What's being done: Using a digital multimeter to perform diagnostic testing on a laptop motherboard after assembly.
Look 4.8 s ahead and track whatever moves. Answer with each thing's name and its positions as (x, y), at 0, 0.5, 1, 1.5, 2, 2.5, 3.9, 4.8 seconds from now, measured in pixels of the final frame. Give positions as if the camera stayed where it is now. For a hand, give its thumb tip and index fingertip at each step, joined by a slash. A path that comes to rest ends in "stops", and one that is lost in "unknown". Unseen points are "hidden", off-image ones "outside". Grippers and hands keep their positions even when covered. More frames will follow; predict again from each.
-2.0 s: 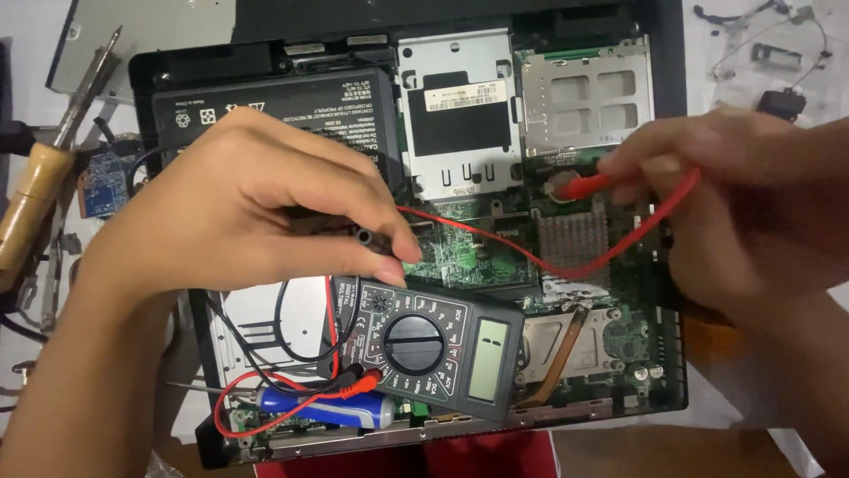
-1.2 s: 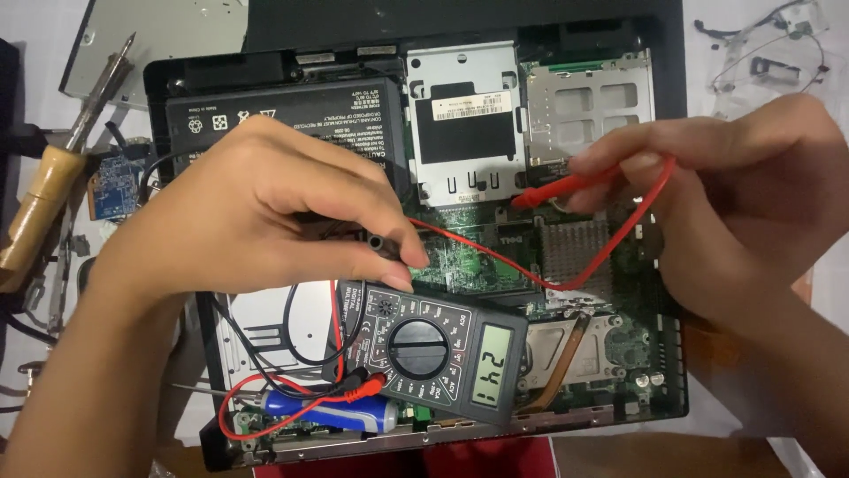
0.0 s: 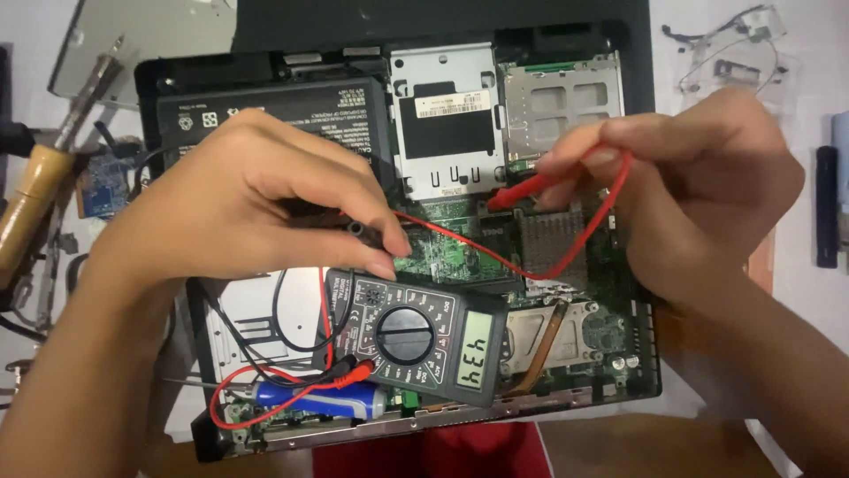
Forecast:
red multimeter probe: (541, 182) (542, 228) (510, 196) (505, 197) (504, 197) (485, 200) stops
right hand: (609, 143)/(603, 135) (552, 140)/(558, 156) (556, 136)/(568, 151) (548, 140)/(563, 156) (546, 140)/(564, 159) (529, 145)/(541, 166) (527, 143)/(548, 160) (525, 143)/(545, 160)

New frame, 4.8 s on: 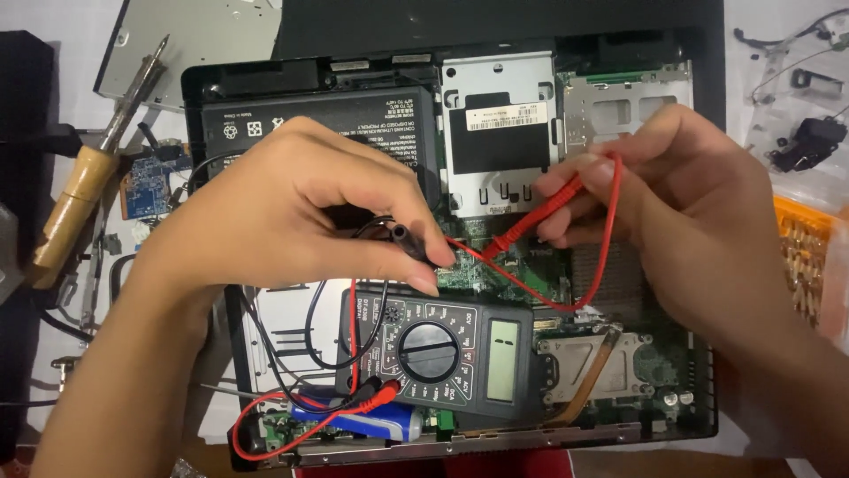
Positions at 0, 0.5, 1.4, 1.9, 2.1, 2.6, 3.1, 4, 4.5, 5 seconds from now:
red multimeter probe: (537, 214) (539, 213) (538, 215) (535, 216) (536, 215) (588, 213) (545, 240) (555, 210) (545, 213) (547, 211)
right hand: (586, 161)/(609, 180) (587, 162)/(608, 180) (590, 162)/(604, 179) (590, 160)/(604, 179) (591, 160)/(605, 176) (646, 224)/(612, 203) (634, 316)/(566, 269) (616, 145)/(578, 150) (601, 151)/(572, 151) (606, 156)/(573, 152)

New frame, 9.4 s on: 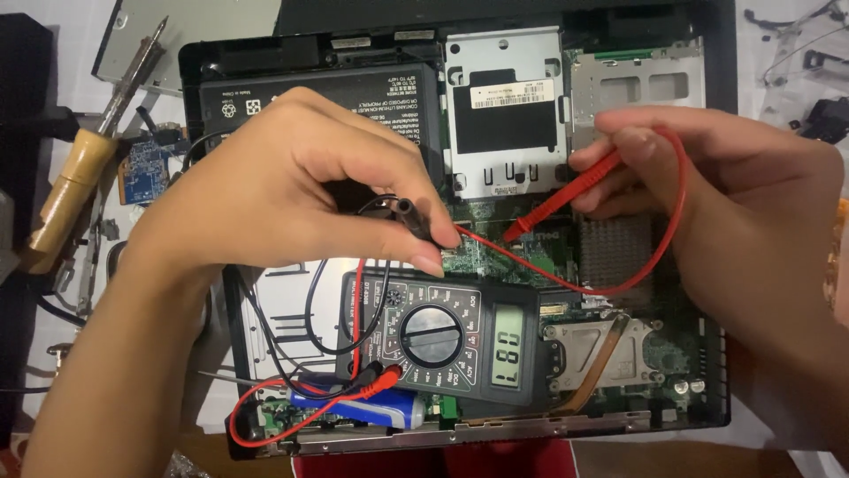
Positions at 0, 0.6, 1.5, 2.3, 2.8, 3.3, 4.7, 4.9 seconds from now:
black multimeter probe: (415, 220) (415, 220) (414, 226) (416, 239) stops
left hand: (440, 271)/(448, 250) (441, 270)/(449, 249) (436, 277)/(445, 251) (438, 287)/(440, 265) (437, 285)/(438, 264) (438, 284)/(439, 263) (438, 284)/(436, 260) (438, 284)/(432, 260)

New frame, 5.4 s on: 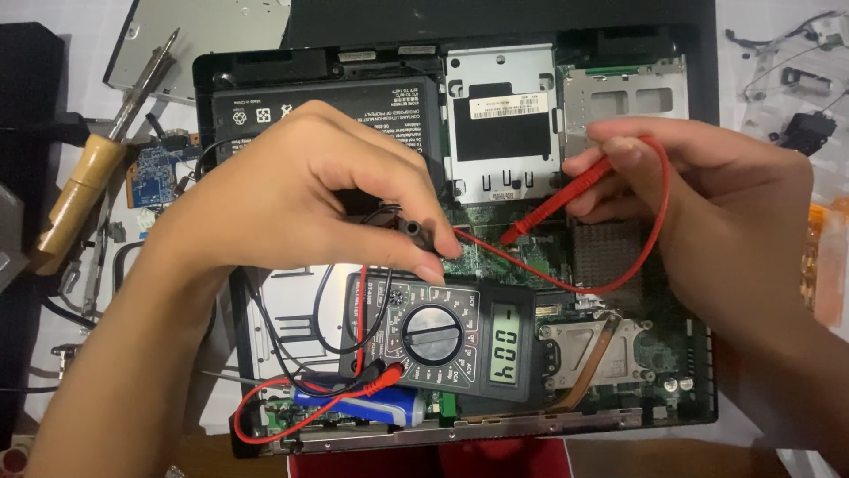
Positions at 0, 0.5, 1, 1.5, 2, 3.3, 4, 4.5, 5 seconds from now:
right hand: (608, 136)/(584, 138) (613, 132)/(588, 134) (621, 123)/(593, 129) (615, 131)/(588, 132) (613, 133)/(588, 132) (612, 128)/(588, 129) (613, 127)/(590, 128) (599, 140)/(578, 141) (590, 141)/(569, 142)

